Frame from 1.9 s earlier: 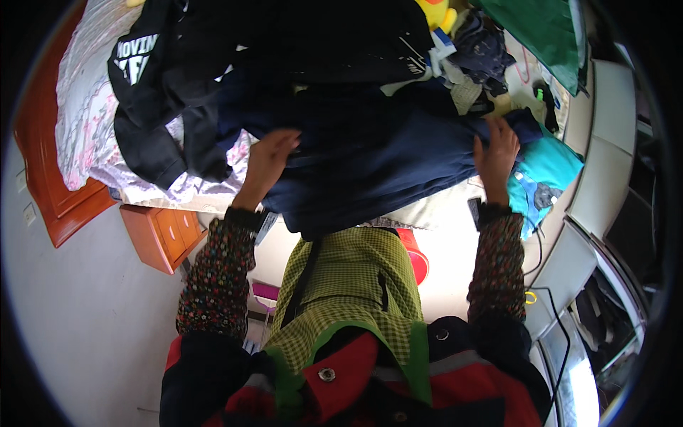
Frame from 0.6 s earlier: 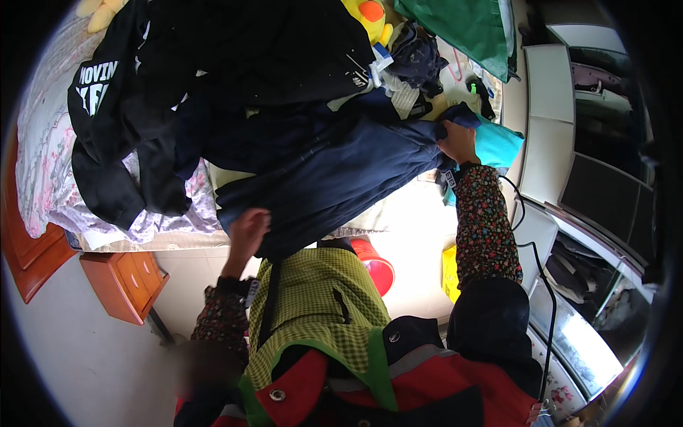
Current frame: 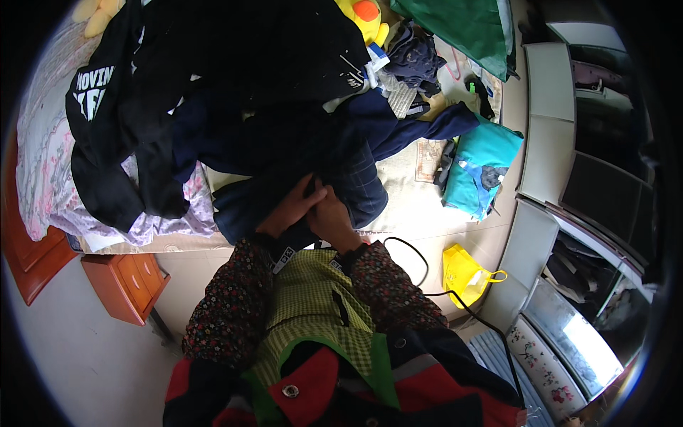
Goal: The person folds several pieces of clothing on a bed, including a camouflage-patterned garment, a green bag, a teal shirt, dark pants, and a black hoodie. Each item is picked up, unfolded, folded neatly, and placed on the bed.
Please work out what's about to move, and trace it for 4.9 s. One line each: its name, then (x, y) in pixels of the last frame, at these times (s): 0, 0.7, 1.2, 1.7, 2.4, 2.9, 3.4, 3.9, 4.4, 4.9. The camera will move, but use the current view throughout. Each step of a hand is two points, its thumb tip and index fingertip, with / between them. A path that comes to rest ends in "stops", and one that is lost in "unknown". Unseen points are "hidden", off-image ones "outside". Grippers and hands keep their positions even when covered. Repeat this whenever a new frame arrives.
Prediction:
navy blue pants: (315, 192) (326, 194) (391, 169) (366, 171) (335, 192) (315, 206) (382, 208) (500, 167) (530, 179) (508, 173)
left hand: (322, 186)/(320, 173) (358, 174)/(351, 159) (399, 135)/(393, 118) (300, 183)/(314, 193) (311, 172)/(300, 154) (282, 184)/(271, 175) (285, 164)/(298, 164) (392, 167)/(380, 165) (516, 152)/(530, 123) (483, 161)/(503, 145)
right hand: (308, 211)/(315, 184) (363, 201)/(366, 159) (423, 175)/(427, 150) (388, 213)/(411, 175) (340, 232)/(343, 211) (330, 224)/(341, 183) (408, 250)/(414, 209) (491, 193)/(497, 179) (507, 220)/(510, 192) (484, 193)/(496, 177)

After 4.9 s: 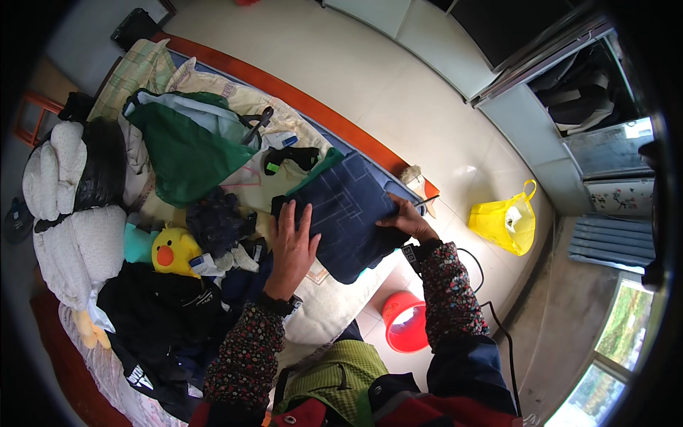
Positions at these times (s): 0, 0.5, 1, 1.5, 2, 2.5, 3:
navy blue pants: (347, 217) (337, 210) (337, 221) (339, 230) stops
black drawstring sweatpants: (149, 310) (149, 310) (149, 310) (159, 325) (200, 390) outside hidden
left hand: (320, 235)/(312, 204) (350, 236)/(338, 198) (272, 261)/(252, 239) (183, 328)/(166, 321) (263, 421)/(268, 403) outside unknown
right hand: (379, 224)/(379, 190) (353, 232)/(356, 189) (378, 236)/(379, 208) (324, 334)/(309, 323) (279, 409)/(235, 405) unknown

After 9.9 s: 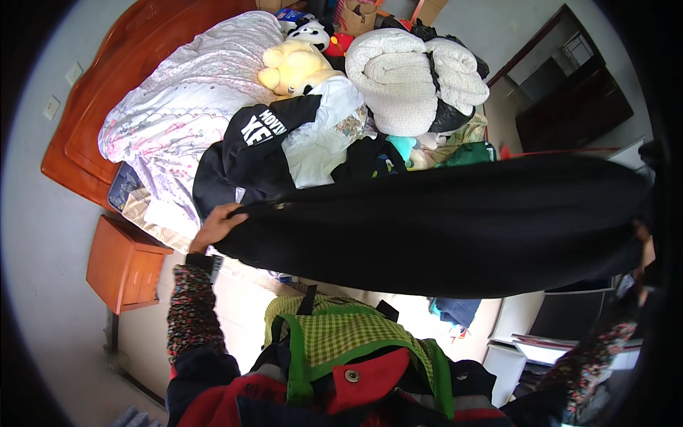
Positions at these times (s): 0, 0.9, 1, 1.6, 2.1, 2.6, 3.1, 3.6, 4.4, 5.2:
black drawstring sweatpants: (438, 230) (321, 271) (320, 271) (357, 273) (358, 284) (372, 282) (392, 288) (381, 287) (394, 286) (417, 298)
left hand: (245, 217)/(246, 217) (217, 231)/(213, 219) (213, 233)/(209, 222) (313, 253)/(308, 266) (279, 277)/(267, 265) (312, 285)/(304, 266) (380, 308)/(379, 296) (335, 305)/(322, 286) (344, 308)/(344, 288) (383, 289)/(379, 290)
right hand: (638, 223)/(645, 212) (407, 300)/(421, 284) (398, 295)/(411, 277) (381, 285)/(387, 267) (334, 291)/(330, 275) (331, 269)/(331, 264) (387, 293)/(390, 288) (364, 281)/(372, 274) (352, 283)/(370, 268) (433, 294)/(435, 293)

